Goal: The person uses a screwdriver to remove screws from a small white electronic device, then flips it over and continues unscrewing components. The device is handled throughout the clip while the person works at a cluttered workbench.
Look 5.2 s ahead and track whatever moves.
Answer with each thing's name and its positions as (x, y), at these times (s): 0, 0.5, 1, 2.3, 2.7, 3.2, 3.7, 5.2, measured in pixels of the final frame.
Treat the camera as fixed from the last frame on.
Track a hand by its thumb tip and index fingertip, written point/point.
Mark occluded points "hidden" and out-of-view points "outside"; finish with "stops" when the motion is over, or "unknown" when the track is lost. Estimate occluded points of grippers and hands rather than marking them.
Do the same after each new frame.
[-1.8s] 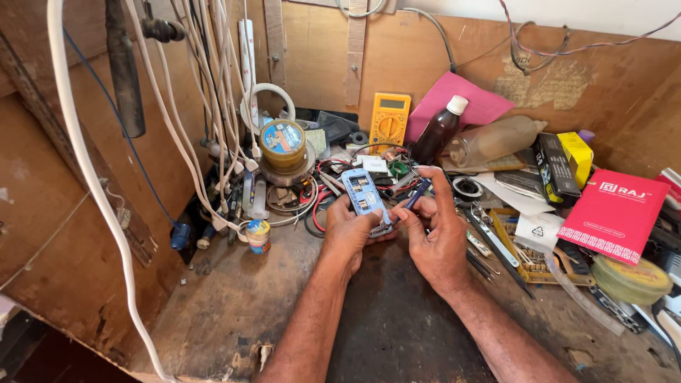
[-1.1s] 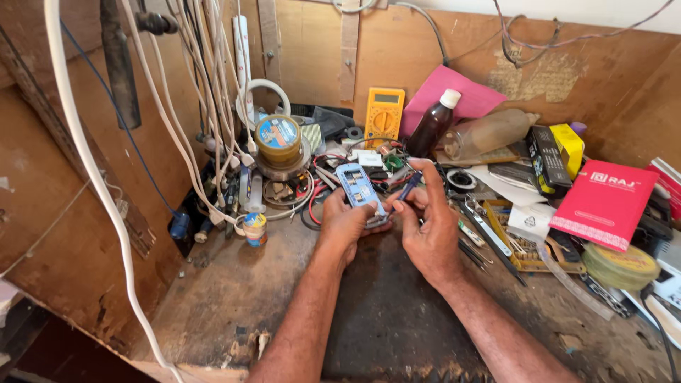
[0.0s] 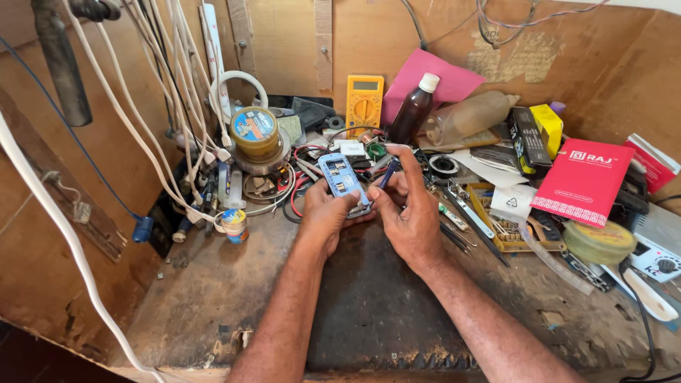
right hand: (371, 190)/(393, 144) (378, 190)/(395, 148) (375, 191)/(395, 149) (378, 189)/(393, 149) (374, 190)/(393, 150) (381, 191)/(398, 146) (382, 191)/(395, 148) (396, 175)/(405, 143)

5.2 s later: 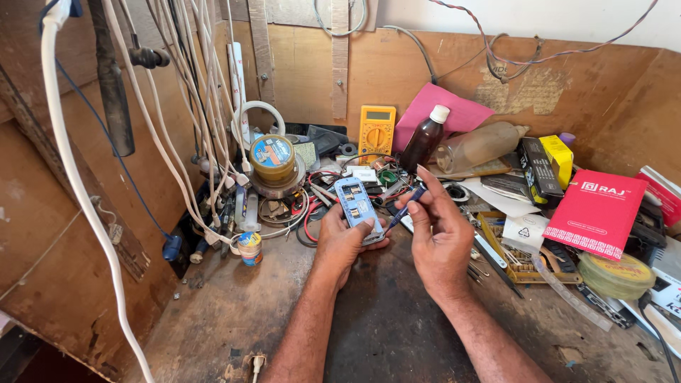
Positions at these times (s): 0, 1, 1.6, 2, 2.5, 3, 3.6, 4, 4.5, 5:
light blue and black keypad phone: (359, 210) (359, 207) (357, 200) (380, 204) (377, 199) (337, 199) (355, 203) (369, 203) (355, 202) (368, 209)
small blue screwdriver: (405, 207) (406, 201) (424, 200) (420, 204) (419, 205) (391, 219) (446, 200) (467, 198) (384, 209) (425, 204)
left hand: (371, 220)/(368, 203) (372, 220)/(368, 203) (371, 215)/(366, 195) (374, 229)/(371, 207) (367, 219)/(365, 199) (350, 206)/(343, 190) (339, 199)/(360, 194) (365, 198)/(361, 189) (353, 192)/(346, 192) (377, 201)/(348, 187)
right hand: (408, 203)/(418, 172) (394, 210)/(416, 171) (423, 204)/(444, 167) (420, 210)/(435, 172) (419, 208)/(436, 170) (381, 231)/(391, 224) (429, 208)/(439, 213) (452, 197)/(459, 206) (382, 232)/(385, 223) (425, 207)/(426, 194)

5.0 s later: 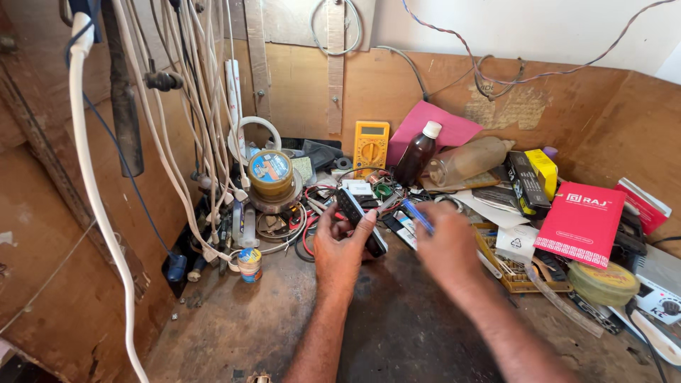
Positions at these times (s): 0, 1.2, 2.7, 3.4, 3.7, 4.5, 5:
small blue screwdriver: (418, 217) hidden (460, 252) stops
thin pry tool with cream handle: hidden (422, 242) (391, 227) (394, 238) stops
left hand: (371, 215)/(341, 201) (374, 215)/(343, 192) (365, 213)/(329, 182) (368, 213)/(331, 179) (370, 214)/(335, 180) (368, 210)/(340, 182) (371, 211)/(343, 180)
right hand: (418, 220)/(418, 207) (414, 238)/(430, 238) (389, 229)/(387, 217) (384, 240)/(384, 225) (384, 241)/(385, 226) (384, 239)/(383, 225) (382, 233)/(381, 224)

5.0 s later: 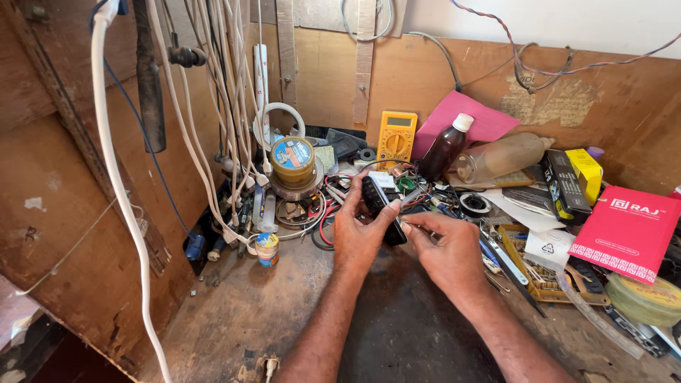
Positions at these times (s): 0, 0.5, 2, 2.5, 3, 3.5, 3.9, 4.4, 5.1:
light blue and black keypad phone: (383, 211) (381, 211) (383, 210) (392, 221) stops
thin pry tool with cream handle: (419, 231) (409, 227) (421, 222) (421, 222) (407, 219) (402, 214) (404, 214) (399, 209) (409, 198)
left hand: (396, 204)/(369, 171) (391, 199)/(369, 173) (382, 194)/(367, 176) (381, 192)/(376, 180) (379, 195)/(376, 186) stops
right hand: (406, 228)/(405, 218) (405, 228)/(403, 225) (414, 223)/(414, 210) (409, 224)/(408, 208) (405, 224)/(403, 210) (402, 216)/(402, 208) stops

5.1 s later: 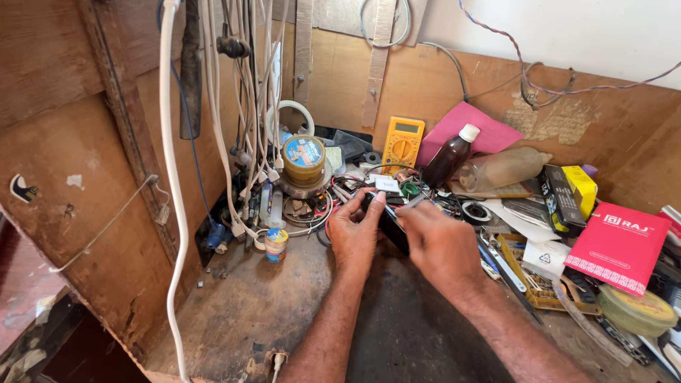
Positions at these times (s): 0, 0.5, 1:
thin pry tool with cream handle: (411, 203) (407, 211) (395, 209)

